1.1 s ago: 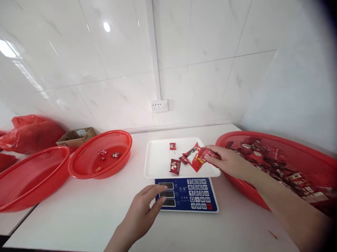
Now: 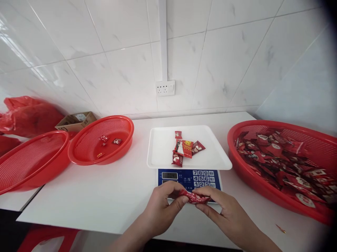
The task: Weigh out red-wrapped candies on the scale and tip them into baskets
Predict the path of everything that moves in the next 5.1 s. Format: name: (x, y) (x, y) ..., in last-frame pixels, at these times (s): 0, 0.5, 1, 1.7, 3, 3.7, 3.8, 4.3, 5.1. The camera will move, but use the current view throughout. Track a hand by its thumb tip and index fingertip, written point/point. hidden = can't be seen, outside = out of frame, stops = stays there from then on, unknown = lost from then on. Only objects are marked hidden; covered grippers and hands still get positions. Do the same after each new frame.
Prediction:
red plastic basket: (32, 162) (32, 162) (32, 162) (32, 162) (32, 162) (32, 162) (32, 162) (99, 138) (112, 149)
red candy packet with white spots: (194, 197) (197, 159) stops
left hand: (184, 194)/(186, 196) (171, 188)/(174, 186) (148, 179)/(148, 176) (173, 170)/(171, 155) (193, 159)/(186, 139) (202, 159)/(198, 146) (201, 156)/(197, 146) (132, 142)/(126, 133) (130, 167)/(130, 158)
right hand: (197, 200)/(190, 192) (211, 166)/(202, 158) (240, 193)/(235, 185) (232, 194)/(225, 187) (237, 205)/(230, 199) (231, 204)/(224, 198) (230, 204)/(223, 199) (238, 197)/(238, 189) (236, 195)/(236, 188)

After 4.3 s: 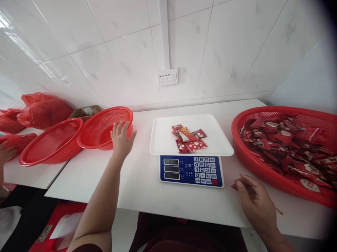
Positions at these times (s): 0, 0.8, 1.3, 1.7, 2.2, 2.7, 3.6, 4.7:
red plastic basket: (105, 128) (116, 138) (115, 141) stops
red, yellow and white candy packet: (185, 135) (185, 135) (185, 135) (188, 136) (137, 123) (132, 140) (132, 140) hidden
red candy packet with white spots: (196, 145) (196, 145) (196, 145) (196, 145) (196, 145) (196, 145) (201, 142) (129, 137)
left hand: (135, 131)/(129, 123) (134, 153)/(134, 146) (164, 146)/(176, 139) (176, 134)/(191, 134) (134, 120)/(140, 115) (181, 129)/(180, 127) (200, 150)/(196, 142) (191, 139)/(188, 138)
right hand: (237, 181)/(238, 174) (235, 179)/(236, 173) (235, 178)/(235, 173) (236, 179)/(235, 173) (235, 178)/(234, 172) (236, 177)/(235, 173) (233, 178)/(233, 172) (232, 178)/(231, 172)

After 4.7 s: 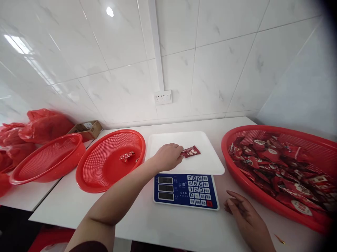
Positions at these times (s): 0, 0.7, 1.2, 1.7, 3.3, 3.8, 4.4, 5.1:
dark red candy packet with white print: (191, 152) (172, 143) (127, 157) hidden hidden hidden hidden hidden
left hand: (184, 157)/(182, 156) (164, 146)/(169, 143) (131, 161)/(132, 154) (147, 167)/(148, 154) (149, 153)/(151, 150) (149, 155)/(151, 153) (144, 157)/(146, 154) (149, 159)/(152, 156)
right hand: (227, 200)/(226, 192) (228, 201)/(228, 194) (226, 200)/(226, 193) (263, 178)/(254, 169) unknown

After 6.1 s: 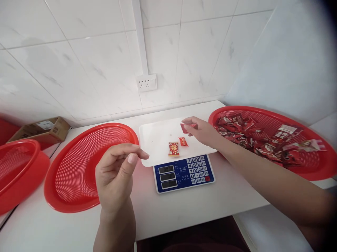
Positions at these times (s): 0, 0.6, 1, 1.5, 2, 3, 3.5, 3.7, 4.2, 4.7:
bright red candy packet: (186, 128) (188, 137) stops
dark red and grey candy packet: hidden hidden hidden (242, 123) (190, 137) (186, 147) stops
dark red candy packet with white figure: hidden hidden hidden hidden (180, 137) (163, 148) stops
dark red candy packet with white print: hidden hidden hidden hidden hidden hidden hidden hidden (251, 139) (177, 138)
left hand: (133, 154)/(136, 148) (139, 154)/(142, 149) (139, 155)/(143, 149) (138, 156)/(141, 149) (145, 154)/(150, 149) (139, 153)/(143, 148) (141, 154)/(145, 149) (140, 154)/(143, 149) (139, 152)/(141, 147) (135, 154)/(138, 149)
right hand: (184, 126)/(180, 123) (235, 135)/(230, 125) unknown

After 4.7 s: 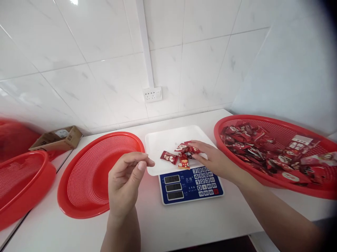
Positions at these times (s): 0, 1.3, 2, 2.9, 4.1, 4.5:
red plastic basket: (22, 188) (22, 188) (22, 188) (22, 188) (23, 226) (77, 218)
red plastic basket: (99, 174) (99, 174) (104, 171) (84, 147) (83, 144) (83, 144)
dark red candy packet with white print: (183, 148) (174, 146) stops
left hand: (142, 163)/(146, 158) (141, 159)/(142, 152) (133, 182)/(131, 175) (90, 161)/(87, 156) (79, 196)/(74, 205) (130, 199)/(128, 206)
right hand: (193, 153)/(186, 144) (228, 185)/(228, 192) (230, 179)/(226, 184) (227, 179)/(223, 182) (224, 180)/(219, 181) (226, 180)/(220, 180)

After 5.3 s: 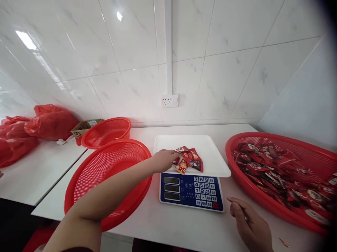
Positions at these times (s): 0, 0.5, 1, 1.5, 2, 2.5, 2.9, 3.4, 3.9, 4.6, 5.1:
red plastic basket: (110, 182) (110, 182) (110, 182) (110, 182) (110, 182) (110, 182) (110, 182) (110, 182) (113, 180) (113, 148) (128, 145)
red and gold candy packet: (182, 167) (182, 167) (178, 165) (175, 163) (104, 202) stops
bright red candy packet: (194, 155) (194, 155) (194, 155) (194, 155) (186, 160) (177, 166) (167, 173) (142, 167) (135, 173) hidden hidden
dark red and grey candy packet: (196, 165) (196, 164) (152, 177) (103, 192) (103, 192) (103, 192) (103, 192) (103, 192) (103, 192) hidden hidden
dark red candy packet with white figure: (175, 160) (153, 173) (120, 193) (120, 193) (120, 193) (120, 193) (120, 193) (120, 193) (120, 193) hidden hidden
dark red candy packet with white print: (181, 150) (181, 150) (181, 150) (181, 150) (179, 150) (181, 145) (151, 162) hidden hidden hidden hidden
left hand: (171, 161)/(179, 157) (139, 180)/(144, 166) (137, 207)/(147, 190) (139, 205)/(149, 190) (138, 204)/(149, 190) (142, 206)/(150, 189) (141, 193)/(135, 171) (122, 182)/(114, 166) (137, 200)/(152, 187) (137, 149)/(138, 144) (185, 155)/(185, 147)
right hand: (231, 201)/(226, 199) (194, 166)/(190, 161) (164, 167)/(160, 155) (169, 165)/(164, 161) (178, 155)/(179, 145) (184, 145)/(183, 150) (152, 162)/(153, 168) (132, 157)/(133, 150) (174, 172)/(172, 161) (295, 193)/(285, 189) (262, 162)/(267, 164)

